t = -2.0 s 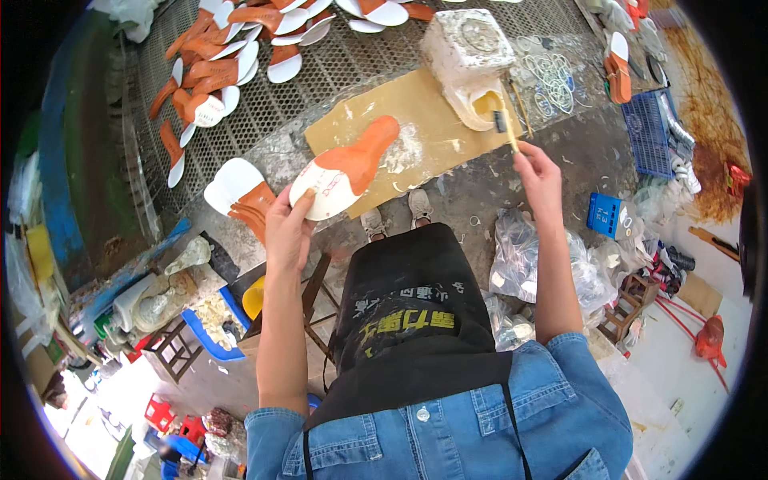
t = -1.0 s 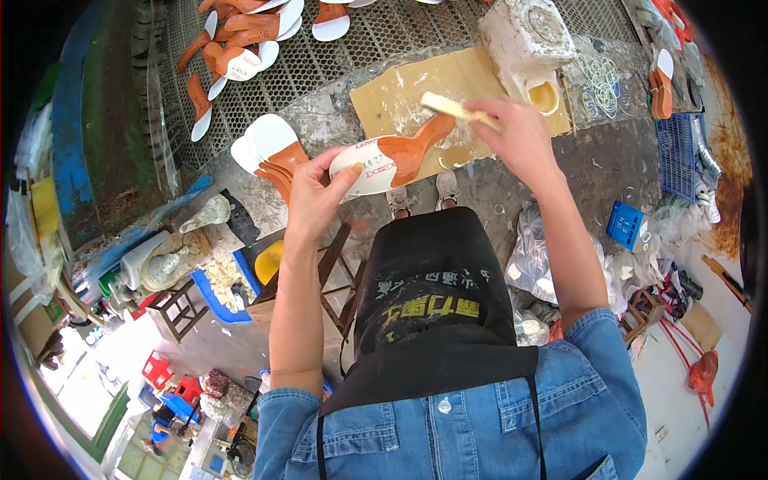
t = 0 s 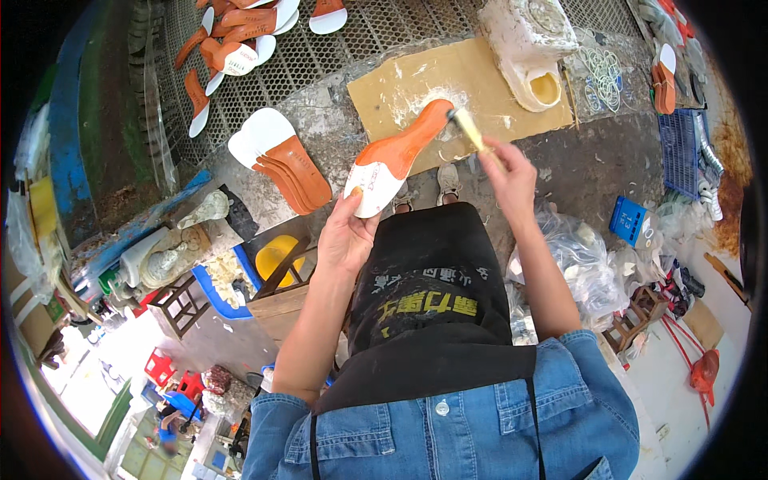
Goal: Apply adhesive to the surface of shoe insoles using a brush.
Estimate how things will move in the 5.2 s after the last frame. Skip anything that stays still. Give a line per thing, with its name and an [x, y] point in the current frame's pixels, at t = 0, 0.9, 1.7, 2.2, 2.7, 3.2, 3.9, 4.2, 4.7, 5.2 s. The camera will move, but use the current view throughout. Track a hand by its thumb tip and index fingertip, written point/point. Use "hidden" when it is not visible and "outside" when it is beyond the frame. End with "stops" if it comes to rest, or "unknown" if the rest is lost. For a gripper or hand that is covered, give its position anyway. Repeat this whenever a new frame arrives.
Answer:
cream-handled glue brush: [474, 136] [275, 155] [316, 132] [461, 86] [419, 202] [473, 137] [450, 123] [469, 116] [469, 127] [451, 159]
orange and white insole: [395, 158] [342, 238] [354, 216] [378, 170] [390, 150] [387, 155] [380, 171] [386, 164] [381, 163] [380, 160]
left hand: [350, 192]/[355, 180] [335, 267]/[328, 250] [340, 248]/[335, 227] [342, 201]/[351, 167] [347, 178]/[351, 165] [339, 194]/[349, 184] [336, 186]/[337, 169] [340, 188]/[345, 170] [335, 199]/[339, 183] [334, 195]/[339, 179]
right hand: [482, 158]/[486, 144] [318, 164]/[310, 141] [351, 142]/[343, 113] [479, 109]/[470, 84] [446, 213]/[440, 190] [475, 161]/[480, 143] [467, 139]/[461, 123] [474, 138]/[471, 121] [480, 151]/[481, 134] [458, 180]/[459, 160]

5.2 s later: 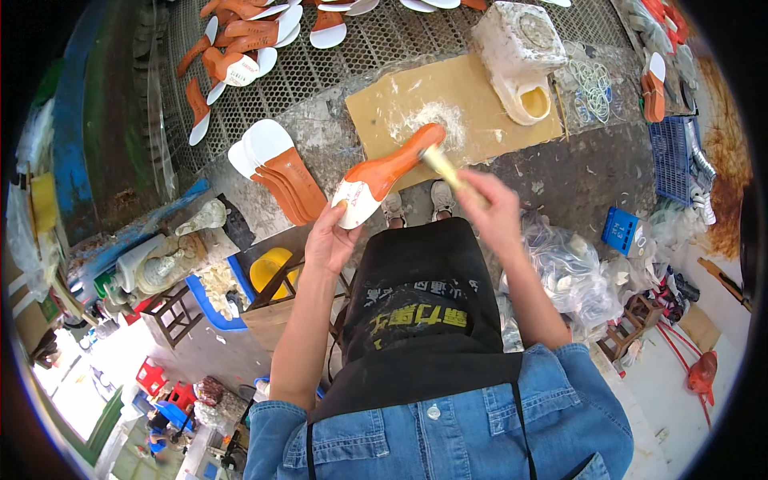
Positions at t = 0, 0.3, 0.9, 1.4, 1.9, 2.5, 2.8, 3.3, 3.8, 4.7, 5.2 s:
cream-handled glue brush: [450, 174] [459, 164] [490, 154] [472, 148] [546, 130] [525, 124] [417, 140] [419, 130] [459, 165] [449, 142] [420, 201]
orange and white insole: [382, 174] [382, 174] [381, 146] hidden hidden hidden hidden hidden hidden hidden hidden
orange and white insole: [287, 164] [287, 164] [287, 164] [287, 164] [289, 159] [378, 150] [395, 149] [399, 151] [392, 151] stops
left hand: [337, 206]/[341, 190] [340, 204]/[344, 191] [338, 149]/[344, 133] [399, 89]/[397, 74] [255, 131]/[251, 124] [325, 162]/[329, 150] [359, 175]/[348, 154] [365, 179]/[355, 153] [357, 176]/[351, 154] stops
right hand: [457, 194]/[458, 175] [465, 186]/[467, 168] [493, 171]/[498, 155] [480, 175]/[482, 160] [552, 147]/[557, 137] [526, 158]/[519, 149] [431, 159]/[428, 135] [439, 149]/[434, 129] [464, 189]/[467, 171] [461, 167]/[460, 147] [440, 210]/[434, 189]

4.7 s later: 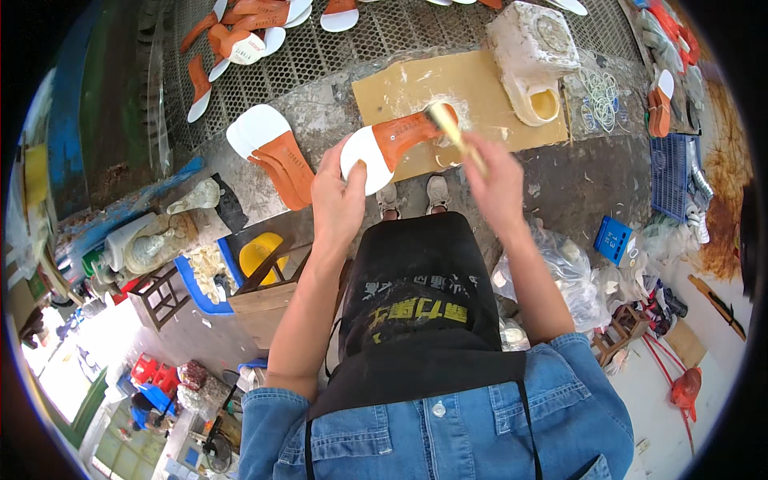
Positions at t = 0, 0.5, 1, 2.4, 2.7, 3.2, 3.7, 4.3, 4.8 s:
cream-handled glue brush: [455, 134] [420, 193] [519, 134] [427, 132] [433, 138] [485, 133] [448, 189] [518, 126] [486, 137]
orange and white insole: [396, 142] [393, 140] [399, 136] [389, 157] stops
left hand: [356, 166]/[351, 141] [355, 163]/[350, 139] [371, 182]/[357, 133] [359, 163]/[362, 154] [353, 165]/[356, 156] [344, 164]/[352, 158] [351, 192]/[358, 182] [338, 190]/[344, 183] [341, 188]/[349, 181]
right hand: [465, 161]/[466, 141] [441, 203]/[436, 181] [523, 169]/[519, 154] [455, 143]/[451, 129] [464, 146]/[458, 127] [491, 158]/[496, 139] [458, 206]/[460, 185] [522, 149]/[528, 137] [487, 161]/[491, 149]

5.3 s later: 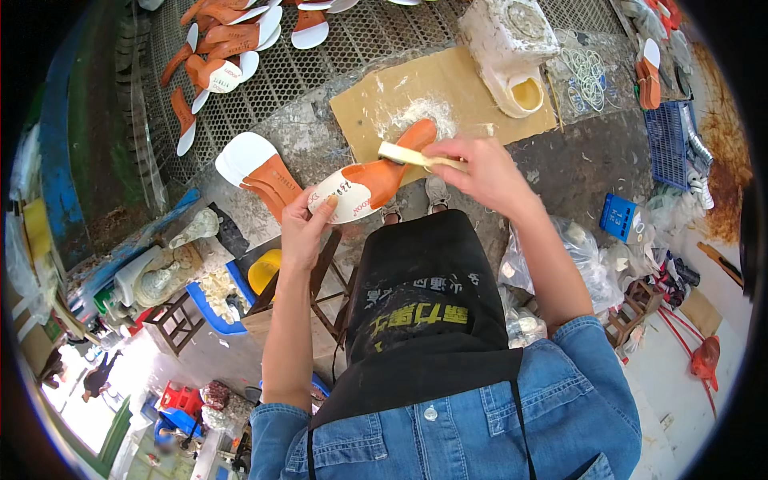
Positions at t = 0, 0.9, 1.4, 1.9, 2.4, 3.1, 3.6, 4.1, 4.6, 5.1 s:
cream-handled glue brush: [418, 158] [452, 147] [436, 187] [479, 130] [490, 152] [362, 169] [409, 149] [447, 159] [549, 113] [523, 136]
orange and white insole: [373, 181] [380, 172] [385, 172] [390, 169] outside hidden hidden hidden hidden hidden
orange and white insole: [270, 172] [270, 172] [270, 172] [270, 172] [270, 172] [270, 172] [270, 172] [301, 166] [378, 152] [381, 155]
left hand: [330, 199]/[333, 185] [338, 209]/[349, 199] [343, 210]/[352, 200] [344, 208]/[352, 194] outside [264, 186]/[245, 176] [239, 125]/[240, 121] [252, 188]/[251, 172] [329, 184]/[331, 165] [345, 185]/[342, 165]
right hand: [445, 155]/[438, 139] [461, 177]/[461, 159] [453, 198]/[451, 179] [485, 152]/[487, 136] [501, 179]/[499, 161] [393, 179]/[391, 177] [423, 164]/[422, 162] [457, 172]/[450, 155] [553, 133]/[558, 121] [540, 156]/[540, 143]

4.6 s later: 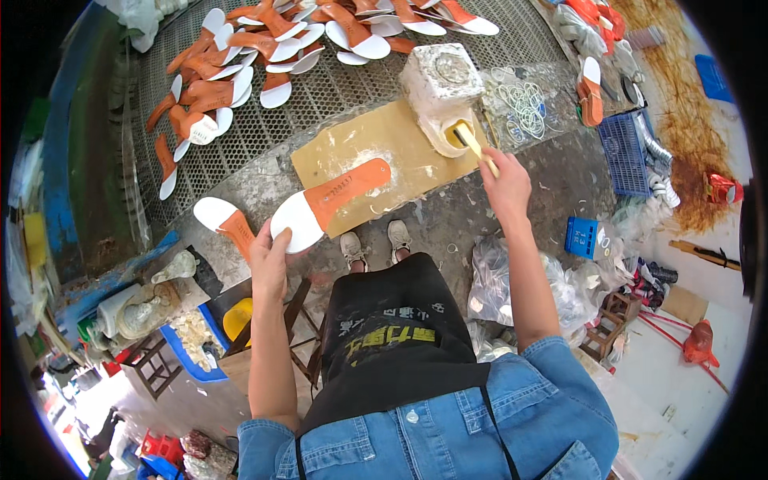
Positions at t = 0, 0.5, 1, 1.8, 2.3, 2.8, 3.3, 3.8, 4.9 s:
cream-handled glue brush: [475, 148] [453, 173] [334, 197] [370, 223] [406, 193] [391, 176] [368, 238] [421, 187] [366, 182]
left hand: [286, 230]/[288, 215] [300, 231]/[298, 214] [316, 231]/[309, 213] [308, 230]/[304, 210] [302, 234]/[299, 214] [307, 236]/[297, 211] [307, 234]/[301, 211] [320, 233]/[294, 195] [310, 225]/[313, 214]
right hand: [480, 165]/[485, 153] [470, 188]/[470, 176] [350, 212]/[346, 193] [384, 238]/[383, 221] [411, 206]/[413, 194] [401, 191]/[402, 177] [386, 242]/[380, 229] [436, 206]/[428, 195] [380, 189]/[373, 173]

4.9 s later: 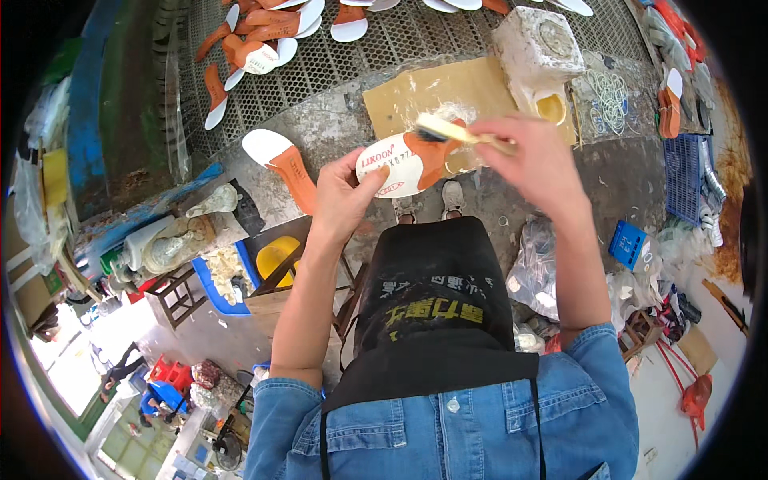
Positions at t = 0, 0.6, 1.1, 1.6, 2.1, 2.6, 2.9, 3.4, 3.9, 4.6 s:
cream-handled glue brush: [461, 134] [447, 147] [496, 133] [470, 178] [477, 150] [484, 122] [491, 128] [451, 176] [480, 144] [447, 198]
left hand: [384, 169]/[388, 158] [367, 174]/[372, 164] [366, 177]/[369, 161] [370, 198]/[372, 183] [361, 203]/[369, 191] [363, 189]/[367, 166] [362, 187]/[363, 169] [360, 196]/[370, 184] [362, 192]/[366, 182] [370, 184]/[371, 167]
right hand: [476, 146]/[470, 127] [479, 149]/[474, 130] [498, 157]/[502, 142] [476, 198]/[478, 181] [482, 168]/[485, 153] [490, 143]/[489, 128] [495, 149]/[498, 134] [466, 185]/[468, 168] [484, 167]/[488, 154] [469, 213]/[469, 191]

